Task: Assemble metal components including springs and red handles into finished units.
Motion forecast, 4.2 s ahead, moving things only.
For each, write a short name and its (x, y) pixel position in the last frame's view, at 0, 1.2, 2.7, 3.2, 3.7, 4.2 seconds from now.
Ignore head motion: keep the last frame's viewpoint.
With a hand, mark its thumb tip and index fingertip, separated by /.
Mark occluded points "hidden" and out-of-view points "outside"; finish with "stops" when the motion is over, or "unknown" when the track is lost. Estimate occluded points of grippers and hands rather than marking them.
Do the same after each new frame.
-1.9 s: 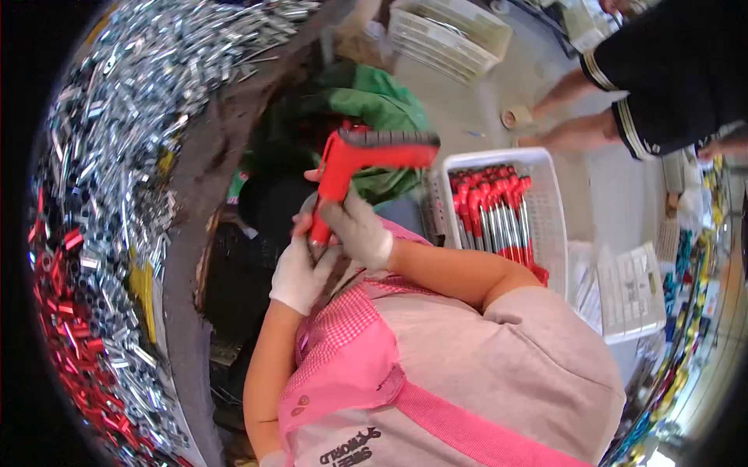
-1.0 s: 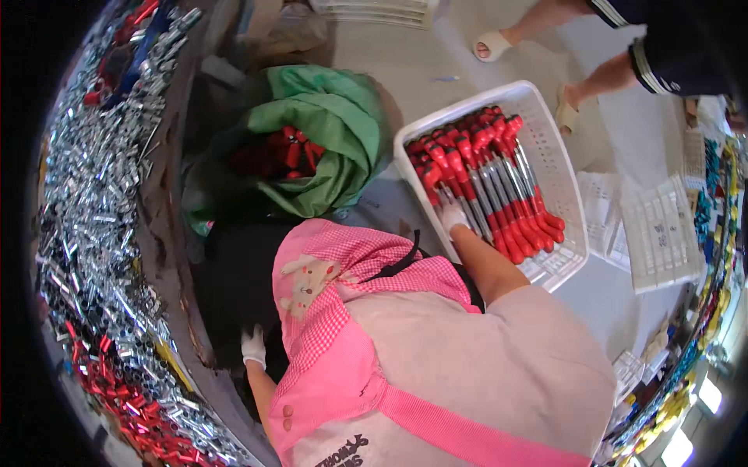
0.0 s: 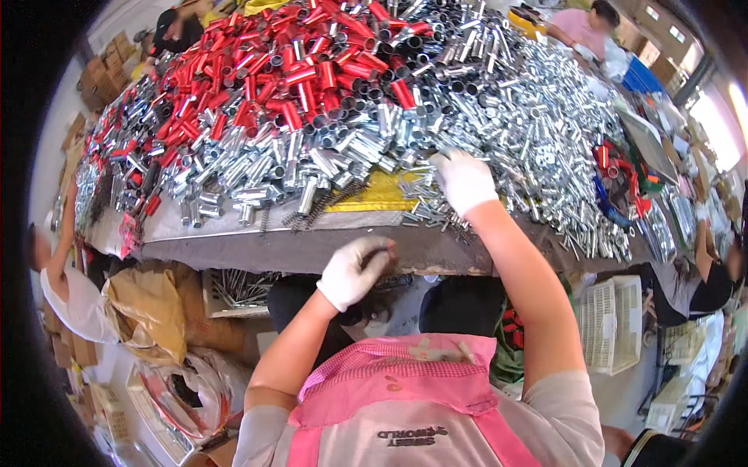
steel inner rod assembly: hidden (392, 253) (372, 277) (361, 251) (351, 251) (366, 312)
long steel outer tube: hidden hidden hidden hidden (437, 122) (407, 287)
left hand: (383, 256)/(388, 245) (351, 239)/(373, 237) (370, 264)/(383, 261) (354, 266)/(362, 245) (338, 250)/(351, 256) (375, 285)/(399, 290)
right hand: (441, 171)/(441, 170) (433, 267)/(430, 262) (405, 261)/(379, 247) (417, 76)/(413, 72) (455, 106)/(460, 101) (420, 252)/(416, 269)

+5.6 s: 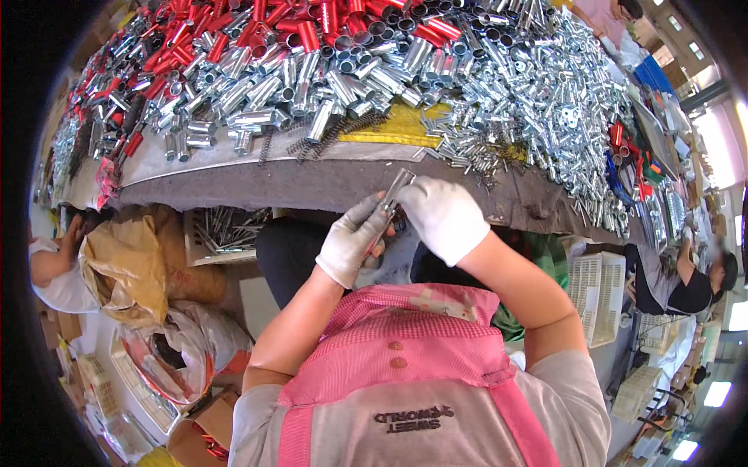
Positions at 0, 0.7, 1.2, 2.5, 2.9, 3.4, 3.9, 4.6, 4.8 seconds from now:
long steel outer tube: (385, 210) (372, 217) (361, 212) (382, 247) (365, 233) hidden hidden (447, 262) hidden
red metal sleeve: (428, 35) (428, 35) (472, 89) (402, 237) (382, 208) (427, 232) (388, 232) (463, 243) (420, 237)
red pistol-grip handle: hidden hidden hidden hidden hidden hidden hidden (515, 271) (478, 272)
left hand: (381, 214)/(384, 198) (366, 215)/(361, 179) (358, 199)/(363, 198) (413, 265)/(398, 222) (400, 238)/(387, 213) (437, 268)/(433, 213) (420, 262)/(406, 240) (475, 273)/(472, 255) (443, 262)/(439, 258)
right hand: (409, 208)/(407, 199) (428, 60)/(435, 48) (492, 80)/(474, 83) (411, 239)/(399, 224) (460, 94)/(459, 90) (461, 235)/(457, 224) (529, 274)/(528, 272) (507, 281)/(520, 234) (466, 287)/(476, 238)

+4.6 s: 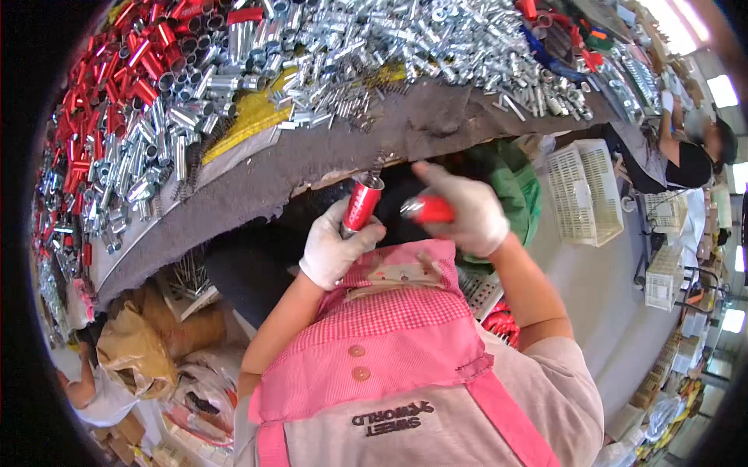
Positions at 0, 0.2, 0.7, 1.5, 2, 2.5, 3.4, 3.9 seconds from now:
long steel outer tube: (346, 233) hidden hidden hidden hidden (146, 260) (184, 213) (258, 221)
red metal sleeve: (362, 203) (316, 218) (259, 268) (323, 310) (306, 284) (218, 266) (235, 228) (262, 277)
red pistol-grip handle: (435, 210) (375, 234) (334, 224) (363, 279) (365, 252) (285, 279) (292, 245) (271, 299)
left hand: (381, 233)/(375, 212) (341, 236)/(339, 231) (278, 279)/(262, 262) (343, 330)/(344, 317) (300, 292)/(297, 279) (135, 253)/(129, 219) (175, 216)/(190, 193) (250, 235)/(266, 207)
right hand: (433, 223)/(421, 166) (368, 255)/(351, 198) (343, 258)/(335, 226) (370, 274)/(349, 267) (349, 254)/(347, 271) (288, 265)/(274, 263) (291, 173)/(278, 161) (294, 93)/(282, 83)

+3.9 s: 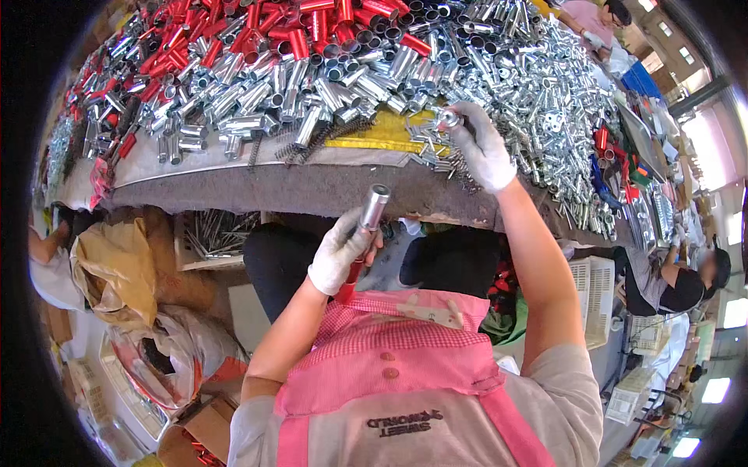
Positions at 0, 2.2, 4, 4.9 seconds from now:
long steel outer tube: (368, 219) (409, 251) hidden hidden
red metal sleeve: (354, 269) hidden (386, 282) hidden
red pistol-grip handle: (345, 292) (304, 277) (407, 294) hidden
steel nozzle cap: (449, 119) (445, 232) hidden hidden
left hand: (362, 228)/(374, 212) (404, 264)/(408, 253) (371, 267)/(372, 270) (371, 243)/(376, 246)
right hand: (449, 137)/(442, 123) (450, 232)/(436, 189) (403, 308)/(403, 283) (370, 281)/(374, 270)

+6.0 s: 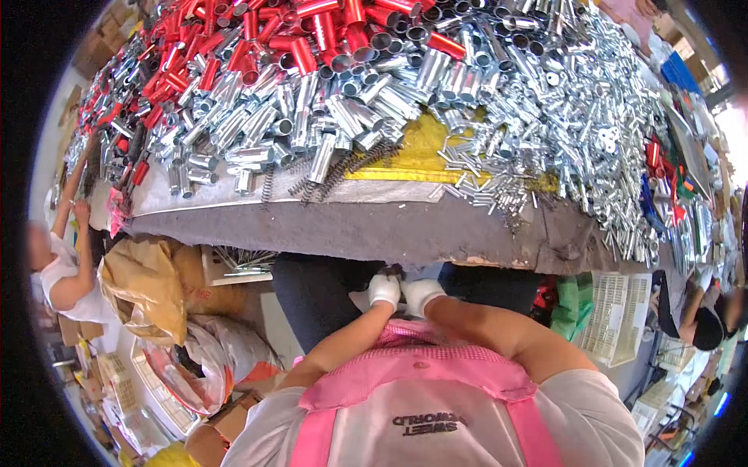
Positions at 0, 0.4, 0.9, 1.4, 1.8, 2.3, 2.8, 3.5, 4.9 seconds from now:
long steel outer tube: hidden hidden hidden hidden (568, 381) (470, 417) hidden hidden hidden
red metal sleeve: hidden hidden hidden hidden (583, 388) (487, 408) hidden hidden hidden
red pistol-grip handle: hidden hidden hidden hidden (607, 403) (503, 399) hidden hidden hidden
left hand: (391, 273)/(388, 276) (396, 270)/(393, 278) (400, 270)/(394, 276) (389, 277)/(389, 270) (366, 260)/(368, 262) (366, 264)/(365, 264) (389, 287)/(387, 279) (348, 201)/(330, 177) (283, 230)/(273, 221)
right hand: (404, 304)/(404, 290) (402, 305)/(408, 295) (403, 302)/(405, 294) (401, 306)/(405, 294) (599, 429)/(619, 400) (493, 408)/(493, 407) (523, 375)/(521, 375) (441, 124)/(440, 113) (420, 241)/(412, 211)

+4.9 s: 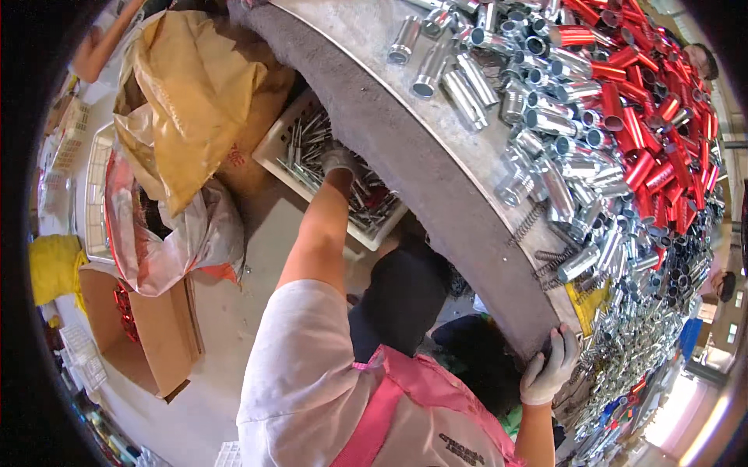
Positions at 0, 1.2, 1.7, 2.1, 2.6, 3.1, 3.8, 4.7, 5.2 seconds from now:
bunch of steel rods: hidden hidden hidden (279, 182) (367, 345) (597, 322) (604, 323) stops
steel rod with holes: hidden hidden hidden hidden (430, 344) (600, 394) (577, 334) (562, 389) (542, 351)
left hand: (366, 169)/(360, 148) (374, 187)/(378, 174) (353, 181)/(365, 171) (319, 168)/(313, 162) (356, 373)/(362, 349) (590, 312)/(603, 275) (610, 234)/(616, 209) (552, 382)/(563, 370) (548, 351)/(554, 335)
right hand: (543, 353)/(557, 331) (544, 354)/(557, 332) (540, 355)/(556, 333) (537, 350)/(554, 329) (450, 377)/(482, 331) (611, 382)/(602, 381) (569, 351)/(578, 345) (559, 417)/(573, 412) (605, 352)/(613, 347)

